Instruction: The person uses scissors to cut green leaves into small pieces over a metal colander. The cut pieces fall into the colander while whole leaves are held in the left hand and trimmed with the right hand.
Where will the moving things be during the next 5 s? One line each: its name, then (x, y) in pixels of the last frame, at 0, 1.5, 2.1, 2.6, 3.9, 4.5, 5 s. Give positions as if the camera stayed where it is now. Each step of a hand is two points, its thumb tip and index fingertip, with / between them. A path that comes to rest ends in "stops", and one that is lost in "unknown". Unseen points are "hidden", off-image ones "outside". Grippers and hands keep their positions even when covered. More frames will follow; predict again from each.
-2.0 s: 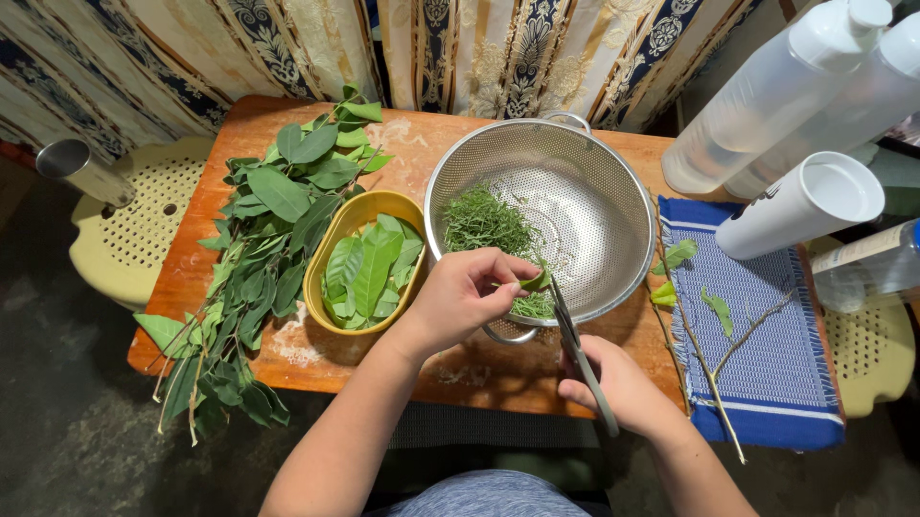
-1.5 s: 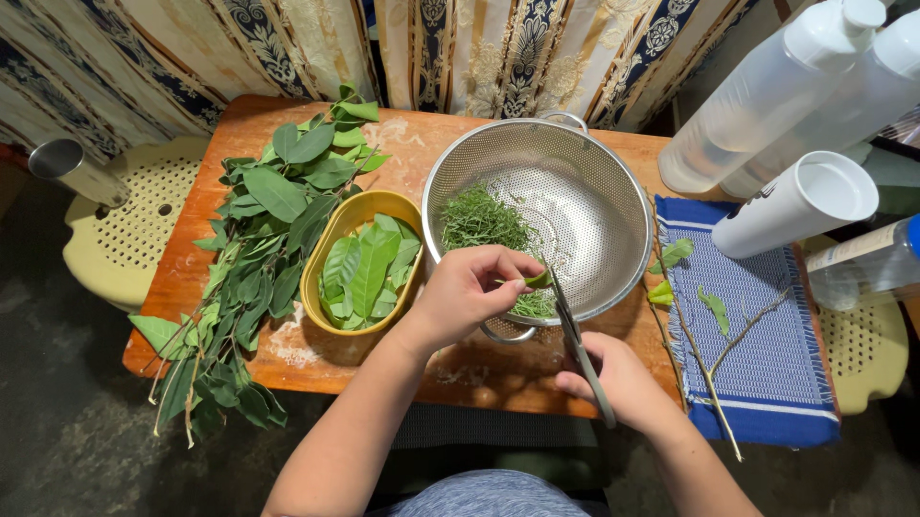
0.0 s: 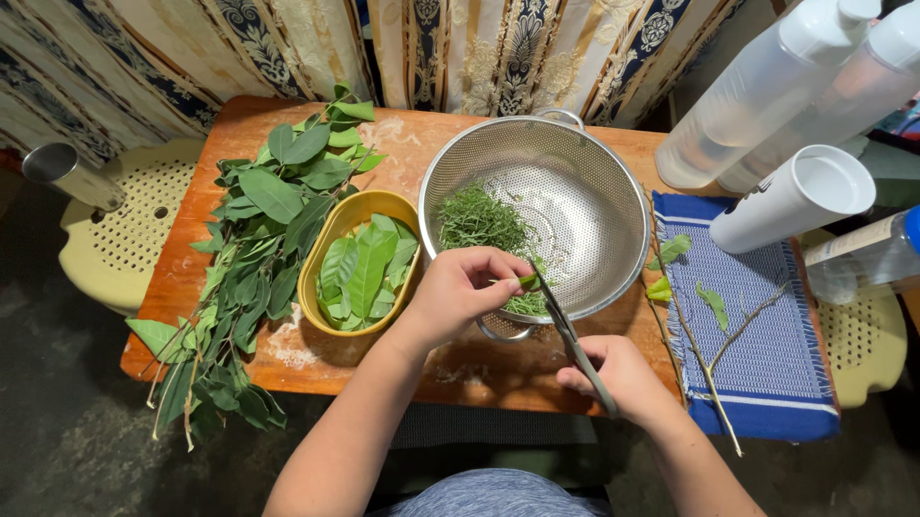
left hand: (514, 285)/(520, 282) (517, 289)/(517, 289) (515, 288)/(519, 286) (520, 289)/(522, 288) (518, 285)/(524, 280) (517, 279)/(518, 276) (427, 296)/(421, 290)
right hand: (553, 378)/(577, 378) (547, 371)/(560, 370) (556, 389)/(565, 377) (546, 387)/(568, 368) (550, 383)/(571, 377) (556, 379)/(572, 383) (576, 359)/(557, 396)

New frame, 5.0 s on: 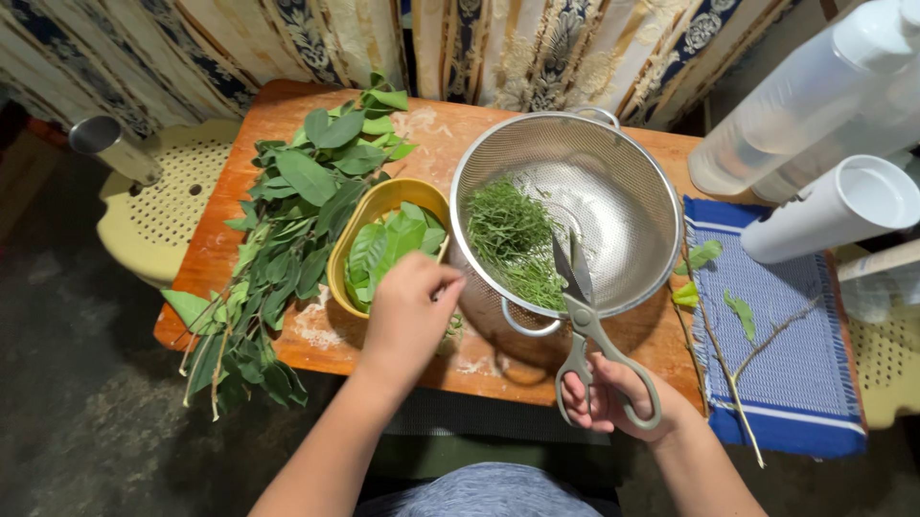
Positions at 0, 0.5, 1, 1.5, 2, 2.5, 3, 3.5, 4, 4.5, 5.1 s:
grey-handled scissors: (584, 317) (566, 315) (562, 311) (613, 312) (680, 300) (638, 324) (670, 318) (675, 322) (639, 317) (586, 343) (586, 329)
long green leaf: (398, 247) (398, 247) (384, 249) (506, 297) (612, 379) (610, 359) (582, 359) (568, 363) (558, 323) (559, 277) (556, 261)
left hand: (461, 283)/(454, 278) (413, 268)/(406, 261) (389, 239)/(384, 240) (495, 291)/(498, 290) (576, 375)/(598, 320) (545, 341)/(550, 328) (555, 352)/(548, 346) (558, 360)/(543, 348) (540, 327)/(527, 319) (540, 275)/(540, 274) (537, 259)/(535, 260)
right hand: (604, 357)/(582, 392) (584, 353)/(562, 392) (577, 358)/(556, 389) (579, 380)/(561, 357) (608, 341)/(611, 331) (577, 374)/(587, 352) (597, 360)/(598, 348) (589, 360)/(599, 345) (585, 368)/(580, 342) (575, 401)/(567, 376) (574, 378)/(580, 379)

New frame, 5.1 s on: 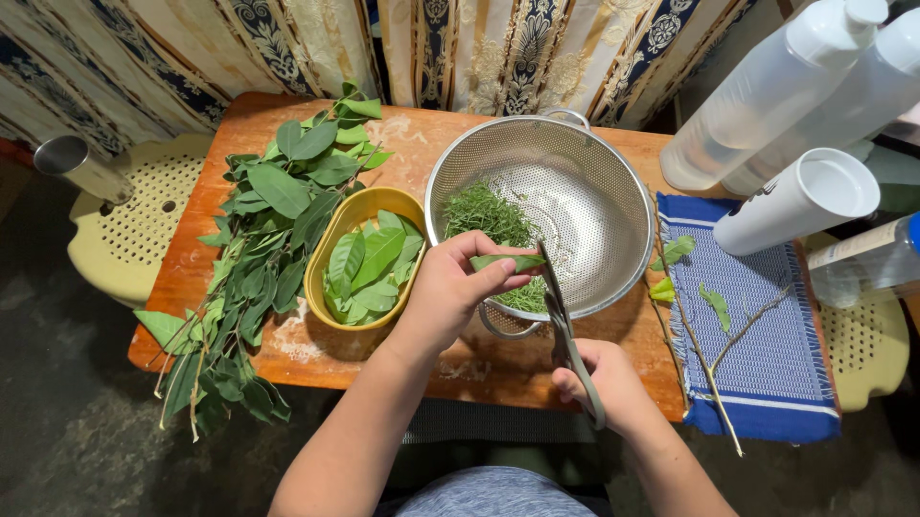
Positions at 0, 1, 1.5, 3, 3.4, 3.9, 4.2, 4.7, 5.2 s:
grey-handled scissors: (563, 327) (569, 328) (567, 327) (558, 336) (559, 337) (560, 330) (559, 337) (608, 303) (624, 311)
long green leaf: (509, 263) (521, 263) (517, 265) (505, 269) (510, 270) (508, 269) (508, 270) (525, 312) (540, 352)
left hand: (507, 260)/(506, 261) (522, 262)/(528, 260) (520, 267)/(528, 261) (516, 273)/(524, 262) (522, 276)/(529, 263) (528, 275)/(532, 260) (528, 274)/(530, 259) (541, 337)/(535, 331) (536, 364)/(527, 360)
right hand: (553, 376)/(561, 377) (553, 375)/(569, 367) (554, 376)/(571, 374) (548, 387)/(564, 371) (549, 386)/(566, 370) (542, 371)/(568, 372) (539, 375)/(569, 368) (568, 361)/(559, 352) (572, 362)/(565, 354)

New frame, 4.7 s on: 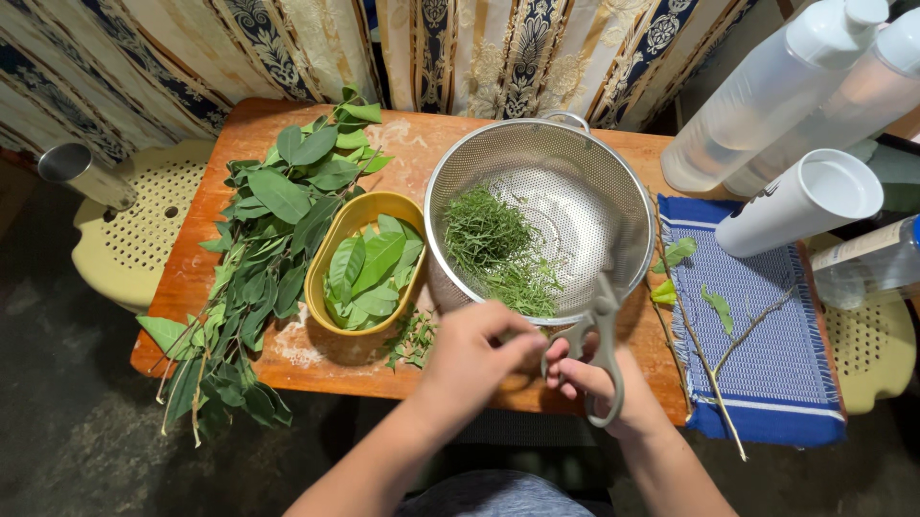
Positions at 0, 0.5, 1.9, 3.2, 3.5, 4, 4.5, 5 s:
grey-handled scissors: (604, 304) (620, 313) (555, 341) (556, 338) (558, 338) (553, 342) (551, 337) (554, 349)
long green leaf: (521, 315) (537, 355) (515, 277) (516, 275) (516, 276) (515, 278) stops
left hand: (537, 340)/(532, 334) (533, 367)/(523, 364) (514, 285)/(520, 271) (517, 288)/(521, 273) (518, 286)/(520, 274) (520, 289)/(521, 273) (517, 291)/(518, 277) (518, 295)/(518, 285)
right hand: (565, 364)/(555, 354) (569, 364)/(562, 357) (550, 396)/(550, 383) (545, 390)/(553, 380) (540, 382)/(564, 379) (536, 391)/(555, 382) (530, 381)/(563, 384) (539, 399)/(553, 385)

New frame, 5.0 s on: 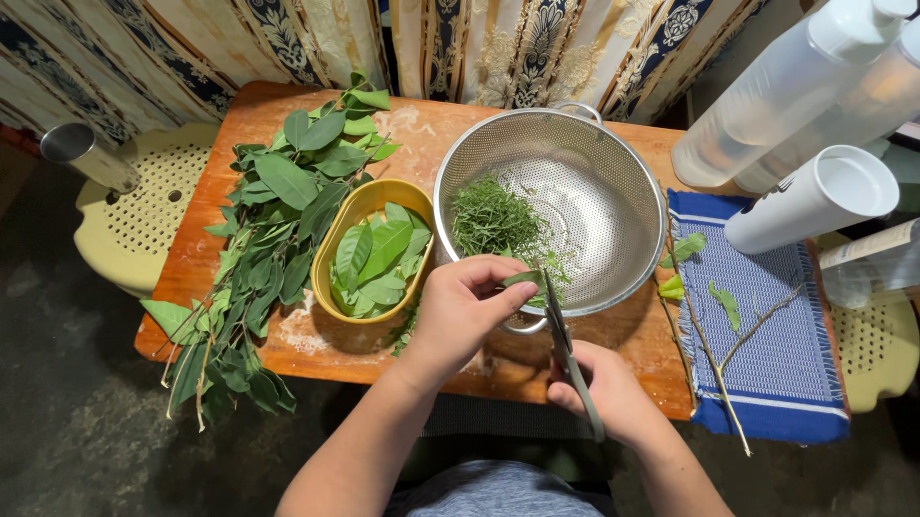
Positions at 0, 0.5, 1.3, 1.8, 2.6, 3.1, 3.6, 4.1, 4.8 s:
grey-handled scissors: (563, 343) (559, 343) (612, 315) (564, 347) (561, 341) (561, 333) stops
long green leaf: (523, 277) (528, 279) (547, 372) (532, 293) (524, 282) (526, 272) (536, 268) stops
left hand: (530, 289)/(530, 279) (533, 290)/(534, 282) (550, 382)/(540, 375) (515, 305)/(518, 303) (511, 296)/(516, 291) (518, 285)/(522, 277) (526, 280)/(532, 269) (524, 282)/(528, 274) (523, 283)/(527, 276)
right hand: (547, 393)/(560, 380) (538, 392)/(561, 379) (568, 370)/(562, 367) (557, 407)/(535, 370) (555, 398)/(560, 384) (550, 383)/(565, 378) (558, 373)/(573, 375) (561, 390)/(559, 371) (560, 379)/(569, 376)

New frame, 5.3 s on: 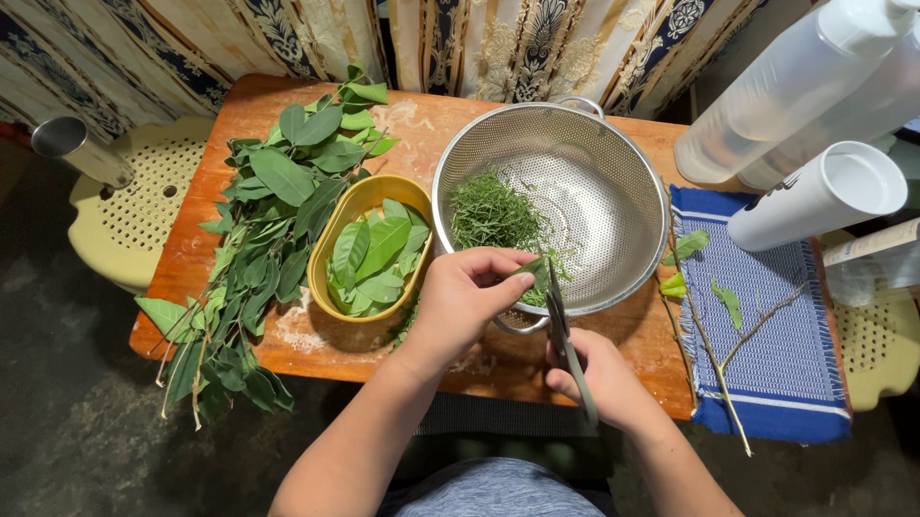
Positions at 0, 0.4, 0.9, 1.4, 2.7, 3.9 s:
grey-handled scissors: (563, 333) (563, 335) (563, 327) (561, 335) (616, 300) (594, 330)
long green leaf: (532, 267) (530, 268) (524, 261) (522, 263) (554, 349) (523, 297)
left hand: (526, 281)/(528, 274) (528, 281)/(527, 273) (527, 275)/(526, 259) (526, 275)/(527, 260) (559, 356)/(561, 340) (522, 309)/(521, 310)
right hand: (547, 381)/(561, 365) (543, 381)/(565, 365) (545, 366)/(569, 375) (540, 380)/(572, 369) (570, 355)/(561, 352) (555, 382)/(551, 359)

